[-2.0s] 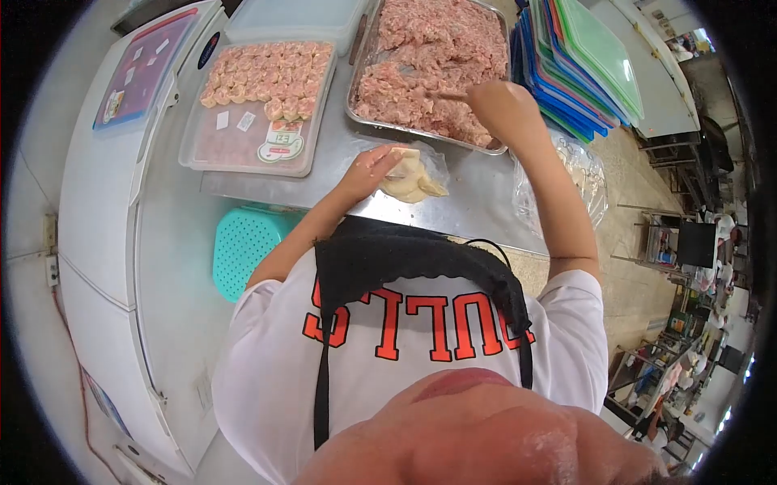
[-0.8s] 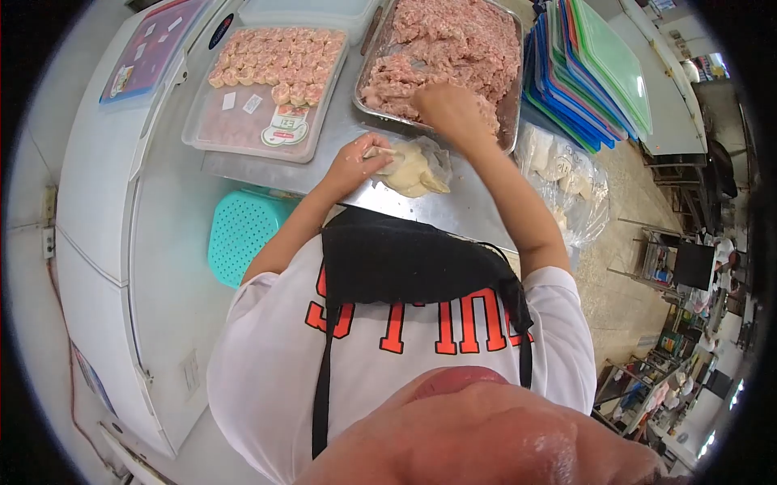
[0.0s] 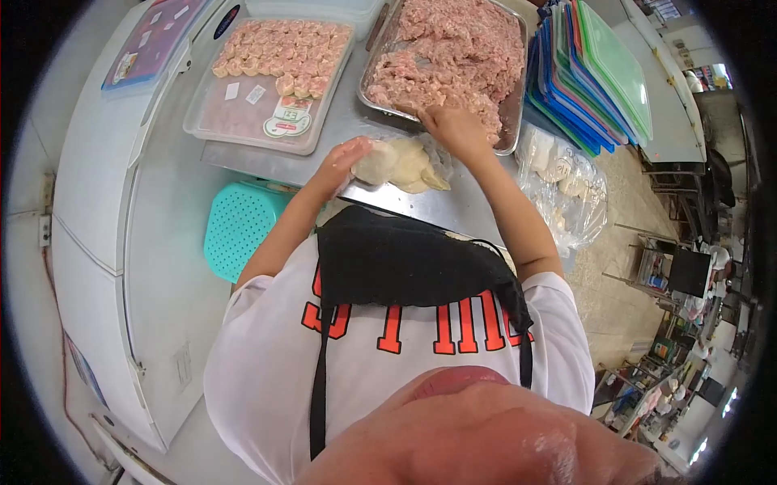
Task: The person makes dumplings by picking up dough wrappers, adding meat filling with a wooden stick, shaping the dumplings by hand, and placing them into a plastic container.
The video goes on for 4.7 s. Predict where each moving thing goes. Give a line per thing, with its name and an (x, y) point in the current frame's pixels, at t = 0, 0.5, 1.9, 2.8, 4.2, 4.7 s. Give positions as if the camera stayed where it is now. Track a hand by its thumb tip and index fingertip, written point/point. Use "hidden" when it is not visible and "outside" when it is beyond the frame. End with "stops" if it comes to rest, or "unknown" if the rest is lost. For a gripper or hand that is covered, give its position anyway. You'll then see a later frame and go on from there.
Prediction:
flat wooden stick: (409, 110) (413, 111) (427, 88) (434, 116) (454, 87) (440, 82)
dough wrapper / meat dumpling: (374, 162) (377, 154) (372, 53) (374, 55) (431, 76) (430, 77)
left hand: (367, 144)/(378, 139) (376, 135)/(391, 136) (359, 46)/(361, 41) (365, 44)/(368, 41) (400, 35)/(435, 40) (398, 39)/(426, 41)
right hand: (426, 112)/(433, 116) (428, 108)/(439, 112) (444, 94)/(453, 97) (450, 117)/(462, 121) (466, 106)/(467, 96) (463, 110)/(464, 97)

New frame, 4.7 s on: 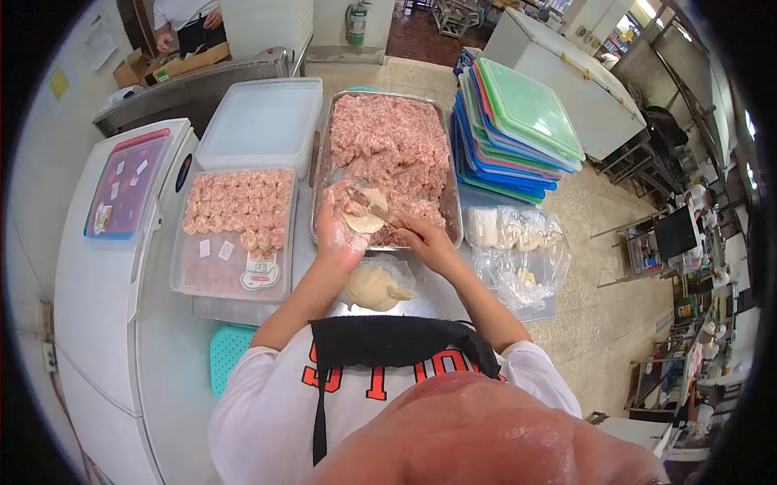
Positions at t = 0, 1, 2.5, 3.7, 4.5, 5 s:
flat wooden stick: (376, 211) (372, 215) (363, 217) (387, 219) (386, 223) (382, 226)
dough wrapper / meat dumpling: (365, 212) (361, 216) (341, 208) (358, 213) stops
left hand: (329, 186)/(353, 179) (332, 188)/(348, 184) (307, 180)/(338, 179) (371, 234)/(367, 210) (372, 235)/(369, 205) (375, 234)/(368, 203)
right hand: (402, 231)/(401, 217) (401, 234)/(401, 221) (406, 232)/(402, 220) (420, 233)/(413, 222) (422, 237)/(417, 224) (416, 239)/(410, 226)

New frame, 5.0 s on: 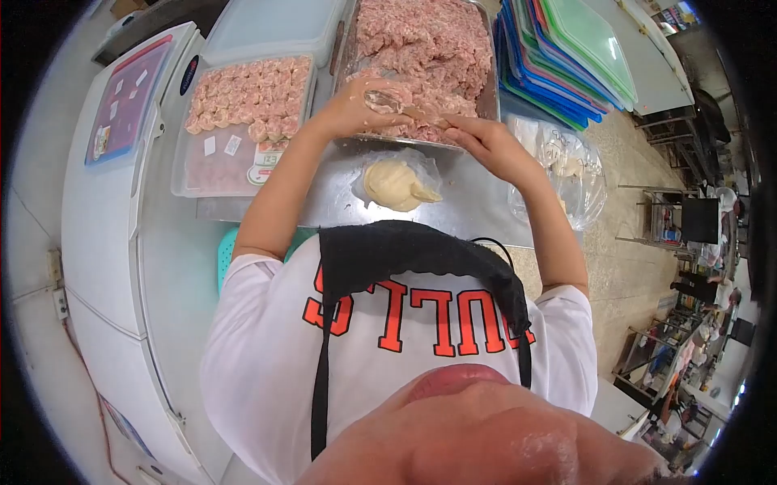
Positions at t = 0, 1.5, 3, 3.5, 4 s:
flat wooden stick: (413, 113) (420, 109) (454, 107) (424, 118) (393, 130)
dough wrapper / meat dumpling: (381, 99) (383, 105) (240, 130) stops
left hand: (403, 121)/(398, 89) (397, 126)/(398, 95) (251, 135)/(231, 101) (263, 133)/(248, 108) (399, 184)/(404, 169)
right hand: (452, 131)/(446, 117) (471, 119)/(468, 106) (459, 116)/(448, 116) (407, 108)/(424, 112) (411, 124)/(422, 132)

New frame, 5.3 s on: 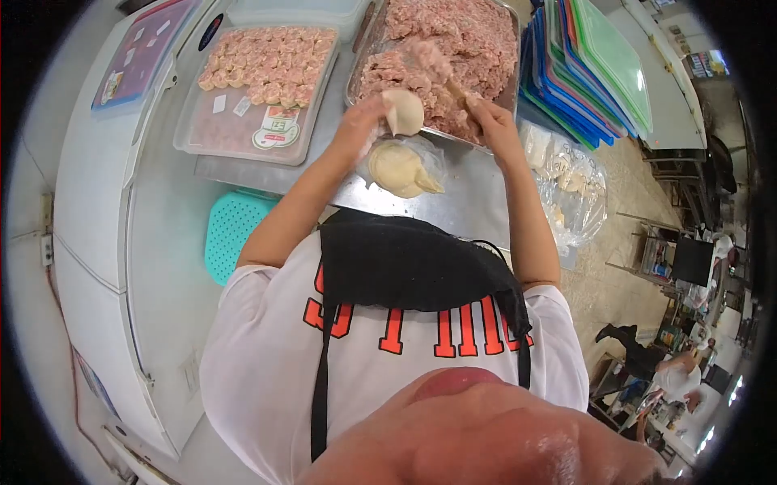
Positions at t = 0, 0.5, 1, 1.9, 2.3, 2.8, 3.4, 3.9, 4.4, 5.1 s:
flat wooden stick: (454, 89) (453, 93) (458, 104) (443, 105) (465, 114) (449, 100) (443, 105) (475, 79) (460, 103) (458, 93)
dough wrapper / meat dumpling: (404, 112) (429, 74) (396, 78) (413, 88) (403, 87) (416, 87) (416, 88) (411, 80) (406, 88) (403, 83)
left hand: (387, 98)/(399, 94) (386, 40)/(428, 46) (359, 41)/(401, 50) (425, 106)/(431, 75) (412, 101)/(408, 65) (427, 103)/(427, 77) (438, 119)/(434, 75) (427, 107)/(427, 56) (419, 112)/(433, 73) (416, 103)/(417, 71)
right hand: (469, 97)/(467, 117) (472, 117)/(473, 104) (492, 131)/(491, 115) (476, 126)/(474, 111) (490, 133)/(488, 124) (489, 123)/(490, 107) (476, 130)/(472, 119) (500, 107)/(500, 93) (490, 123)/(486, 110) (498, 116)/(493, 103)

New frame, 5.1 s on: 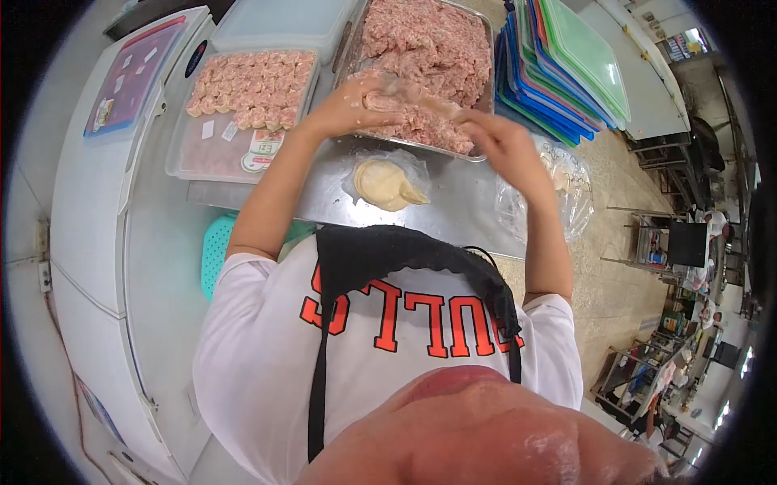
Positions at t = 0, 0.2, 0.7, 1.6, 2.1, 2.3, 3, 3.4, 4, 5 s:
flat wooden stick: (432, 104) (433, 113) (454, 107) (450, 103) (448, 101) (436, 113) (416, 116) (395, 123) (409, 101) (417, 87)
dough wrapper / meat dumpling: (380, 99) (366, 94) (214, 123) (225, 118) (232, 117) stops
dough wrapper / meat dumpling: hidden hidden hidden hidden hidden hidden (387, 179) (387, 169) (384, 143) (360, 71)
left hand: (394, 118)/(393, 87) (384, 112)/(379, 83) (223, 130)/(206, 107) (230, 124)/(224, 96) (221, 117)/(215, 90) (217, 105)/(210, 84) (386, 185)/(387, 174) (388, 161)/(385, 158) (374, 124)/(389, 122) (340, 43)/(365, 46)
right hand: (472, 123)/(467, 111) (461, 128)/(459, 111) (459, 118)/(449, 117) unknown

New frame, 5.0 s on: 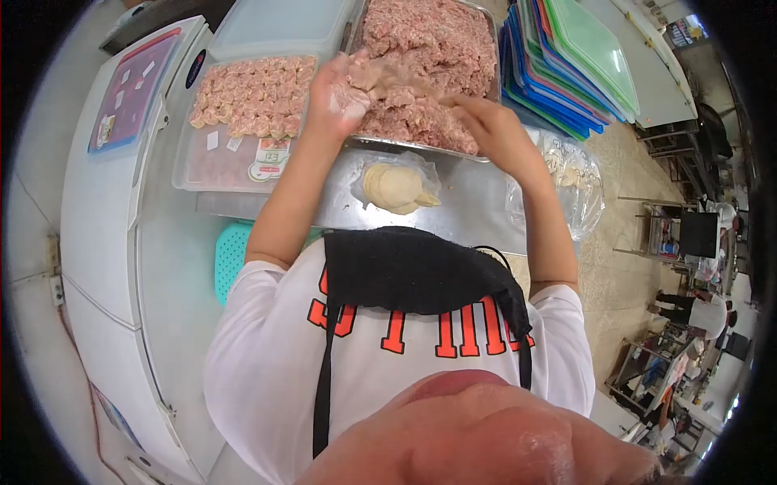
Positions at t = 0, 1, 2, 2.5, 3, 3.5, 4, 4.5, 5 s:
flat wooden stick: (421, 91) (455, 123) (430, 107) (465, 98) (445, 101) (451, 89) (464, 87) stops
dough wrapper / meat dumpling: (362, 76) (385, 95) (384, 96) (393, 95) (343, 106) (340, 110) (349, 118) (320, 133) (237, 116)
left hand: (338, 49)/(365, 49) (395, 106)/(388, 75) (402, 116)/(406, 90) (416, 112)/(415, 86) (368, 119)/(360, 103) (362, 122)/(352, 103) (370, 133)/(362, 115) (344, 146)/(334, 129) (252, 128)/(244, 115)
right hand: (459, 109)/(451, 91) (486, 135)/(487, 126) (474, 129)/(468, 111) (499, 130)/(494, 112) (467, 116)/(459, 108) (466, 114)/(455, 116) (476, 116)/(463, 111) stops

